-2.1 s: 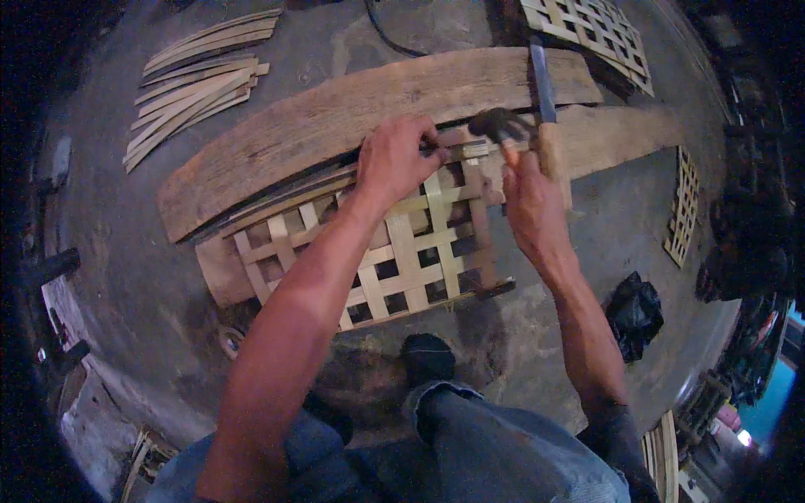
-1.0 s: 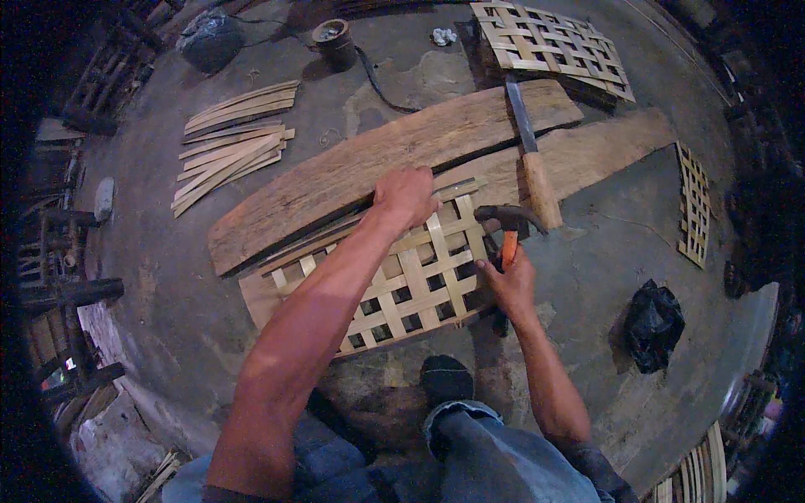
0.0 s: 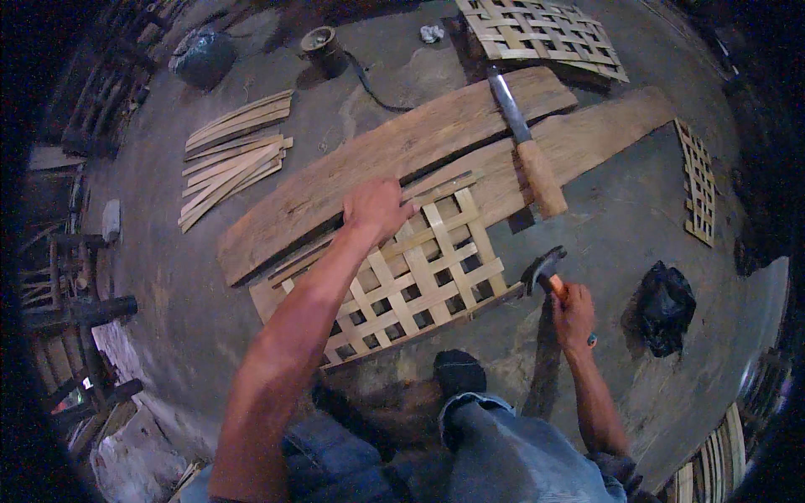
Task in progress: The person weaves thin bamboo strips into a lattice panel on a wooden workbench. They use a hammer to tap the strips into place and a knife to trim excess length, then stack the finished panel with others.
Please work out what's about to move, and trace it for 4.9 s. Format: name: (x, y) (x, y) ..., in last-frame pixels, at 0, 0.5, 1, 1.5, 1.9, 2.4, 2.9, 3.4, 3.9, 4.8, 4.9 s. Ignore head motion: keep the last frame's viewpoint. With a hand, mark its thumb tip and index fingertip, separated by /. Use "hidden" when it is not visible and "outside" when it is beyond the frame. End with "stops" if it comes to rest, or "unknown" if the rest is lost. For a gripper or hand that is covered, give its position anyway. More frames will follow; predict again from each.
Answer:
claw hammer with orange and green handle: (558, 289) (563, 293) (563, 293) (563, 293) (558, 288) (535, 266) (504, 206) (488, 184) (482, 182) (475, 161) (471, 158)
woven bamboo panel with edge rails: (402, 274) (407, 273) (379, 282) (293, 185) (352, 188) (348, 191) (352, 187) stops
left hand: (414, 210)/(391, 200) (420, 209)/(397, 213) (405, 185)/(381, 196) (365, 192)/(354, 173) (423, 237)/(419, 217) (439, 217)/(434, 199) (455, 211)/(449, 198) (456, 210)/(447, 197) (459, 210)/(450, 196) stops
right hand: (556, 298)/(566, 284) (547, 152)/(558, 130) (542, 151)/(554, 130) (588, 259)/(592, 252) (560, 305)/(570, 290) (546, 284)/(545, 274) (526, 220)/(529, 205) (513, 204)/(509, 184) (510, 203)/(506, 188) (507, 175)/(515, 170) (506, 169)/(515, 167)

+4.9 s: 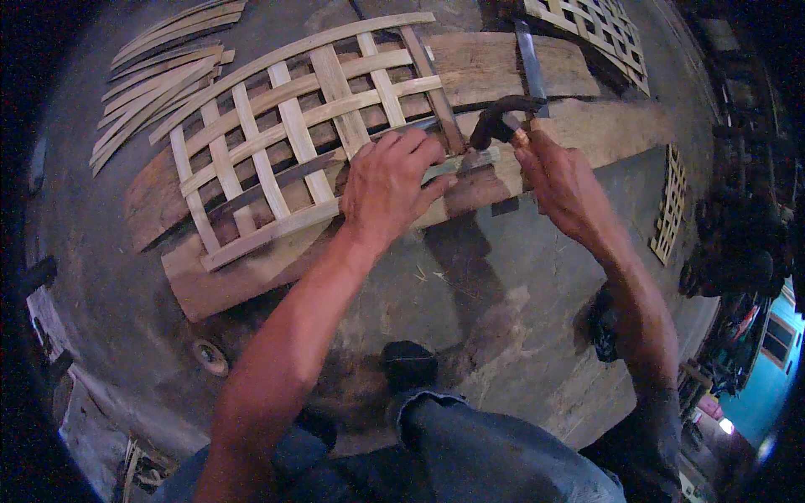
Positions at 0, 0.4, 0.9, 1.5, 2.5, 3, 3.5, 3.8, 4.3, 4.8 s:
claw hammer with orange and green handle: (522, 138) (502, 113) (497, 100) (619, 266) (517, 102) (506, 119) (503, 110) (509, 114) (539, 162) (565, 167)
right hand: (522, 149)/(527, 147) (515, 141)/(522, 133) (514, 145)/(511, 133) (607, 259)/(597, 259) (523, 136)/(513, 115) (520, 138)/(508, 117) (513, 132)/(509, 119) (515, 134)/(509, 120) (517, 172)/(525, 161) (530, 162)/(537, 163)

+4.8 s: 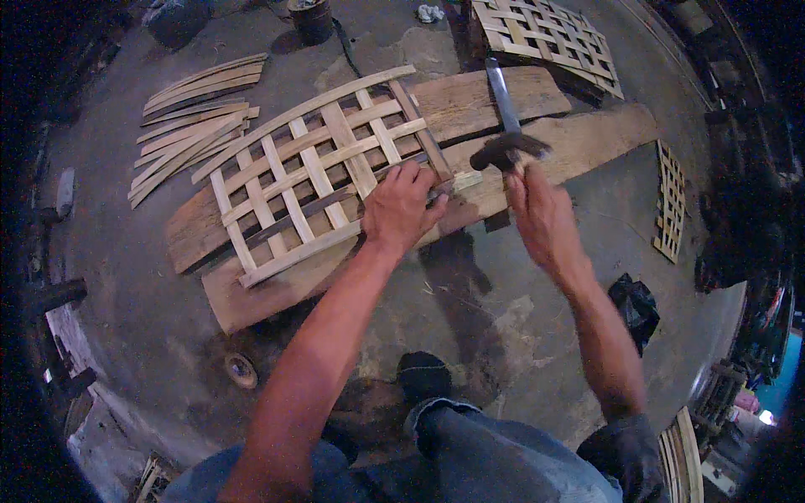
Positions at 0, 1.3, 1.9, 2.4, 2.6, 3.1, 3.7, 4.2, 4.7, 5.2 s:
claw hammer with orange and green handle: (519, 172) (485, 139) (574, 166) (539, 313) (539, 304) (543, 317) (546, 326) stops
woven bamboo panel with edge rails: (320, 171) (325, 172) (322, 172) (319, 167) (312, 164) (315, 175) (324, 180) (319, 183) (319, 176) (278, 31)
left hand: (437, 197)/(427, 181) (441, 205)/(432, 185) (438, 205)/(427, 186) (435, 202)/(429, 176) (433, 196)/(426, 167) (429, 232)/(419, 212) (428, 239)/(421, 218) (428, 241)/(419, 220) (423, 203)/(416, 179) unknown
right hand: (504, 178)/(513, 178) (503, 160)/(502, 151) (559, 174)/(560, 180) (536, 314)/(548, 306) (535, 309)/(545, 302) (536, 323)/(547, 313) (493, 267)/(490, 242) (463, 237)/(453, 208) (481, 300)/(491, 278) (453, 252)/(456, 224)

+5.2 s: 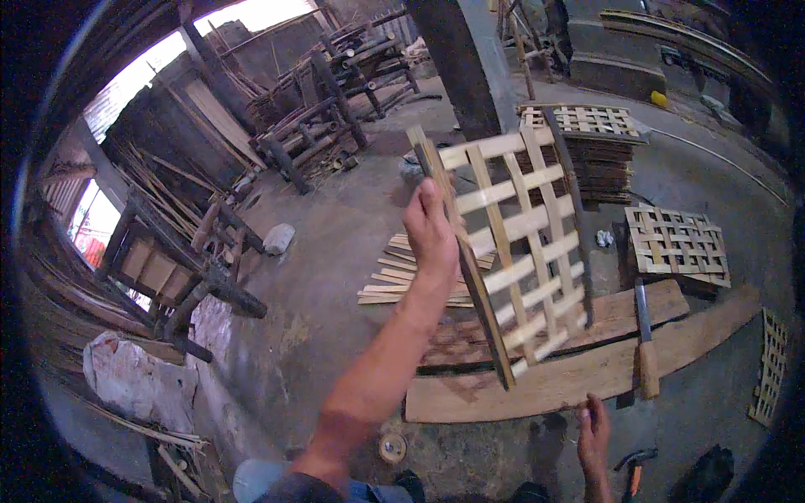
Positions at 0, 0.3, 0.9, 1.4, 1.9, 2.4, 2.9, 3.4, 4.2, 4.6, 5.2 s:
woven bamboo panel with edge rails: (516, 245) (530, 307) (543, 325) (541, 330) (540, 322) (609, 247) (582, 108) (574, 124) stops
woven bamboo lattice panel: (679, 245) (679, 245) (679, 245) (679, 245) (679, 245) (679, 245) (679, 245) (679, 245) (673, 244) (675, 240) (559, 322)
left hand: (426, 182)/(449, 183) (442, 258)/(463, 252) (462, 300)/(465, 295) (451, 314)/(451, 313) (450, 333)/(447, 329) (530, 351)/(522, 332) (551, 359)/(542, 336) (545, 361)/(537, 338) (544, 357)/(535, 334) (537, 350)/(533, 327) (450, 338)/(459, 332)
right hand: (585, 411)/(592, 395) (602, 404)/(593, 390) (600, 407)/(619, 388) (591, 402)/(608, 379) (587, 407)/(609, 378) (670, 329)/(675, 306) (662, 129)/(656, 127) (662, 128)/(673, 124) (688, 277)/(692, 283) (692, 263)/(694, 265) (568, 374)/(569, 371)

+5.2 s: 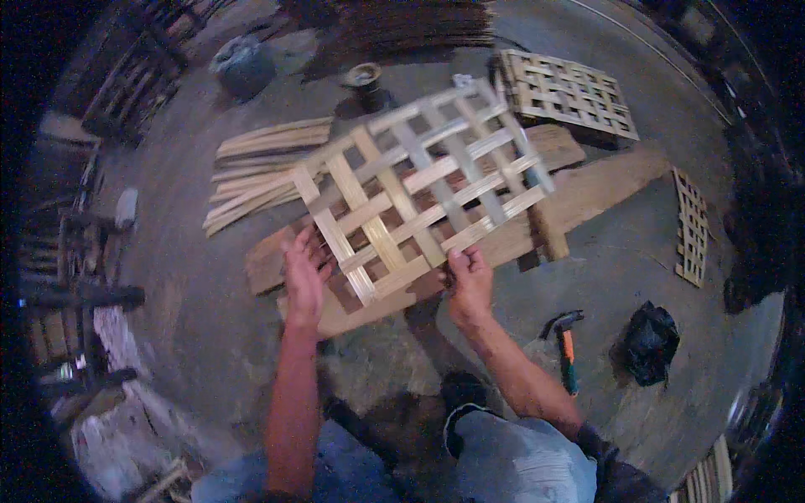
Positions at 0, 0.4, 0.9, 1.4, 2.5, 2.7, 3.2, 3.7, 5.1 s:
woven bamboo lattice panel: (421, 186) (368, 232) (377, 232) stops
large knife with wooden handle: (538, 209) (524, 193) (550, 185) (543, 189) stops
thin bamboo strip: hidden hidden hidden hidden (243, 141) (202, 199) (172, 391) (154, 346) (404, 319)
thin bamboo strip: hidden hidden hidden hidden hidden hidden (259, 199) (392, 333) (476, 366)
left hand: (299, 240)/(309, 227) (298, 262)/(292, 247) (307, 266)/(304, 253) (278, 198)/(278, 191) (272, 135)/(278, 124) (231, 196)/(232, 173) (212, 383)/(197, 359) (181, 323)/(170, 301) (326, 364)/(324, 350)
right hand: (453, 245)/(453, 240) (518, 239)/(531, 224) (554, 218)/(559, 187) (495, 256)/(497, 240) (494, 266)/(492, 256) (398, 215)/(395, 208) (320, 167)/(320, 162) (482, 285)/(483, 284) (499, 246)/(501, 236)

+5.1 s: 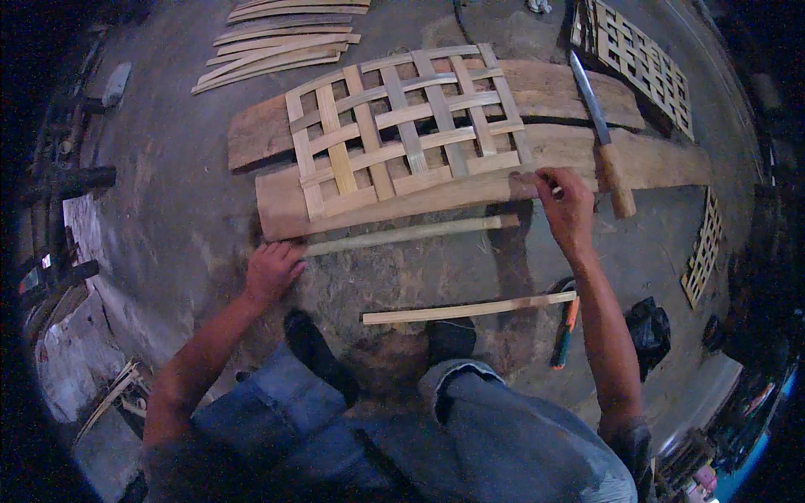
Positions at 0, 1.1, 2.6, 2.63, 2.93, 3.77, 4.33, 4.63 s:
thin bamboo strip: (402, 234) (401, 205) (421, 189) (420, 190) (418, 187) (418, 188) (413, 190) (421, 191)
left hand: (300, 267)/(302, 251) (302, 239)/(303, 226) (325, 219)/(328, 193) (325, 219)/(328, 193) (323, 216)/(323, 188) (325, 215)/(324, 188) (296, 222)/(288, 198) (316, 221)/(312, 190)
right hand: (539, 184)/(544, 175) (545, 137)/(539, 135) (541, 181)/(540, 163) (542, 182)/(541, 163) (542, 178)/(540, 159) (538, 177)/(537, 157) (546, 178)/(546, 160) (549, 180)/(548, 161)

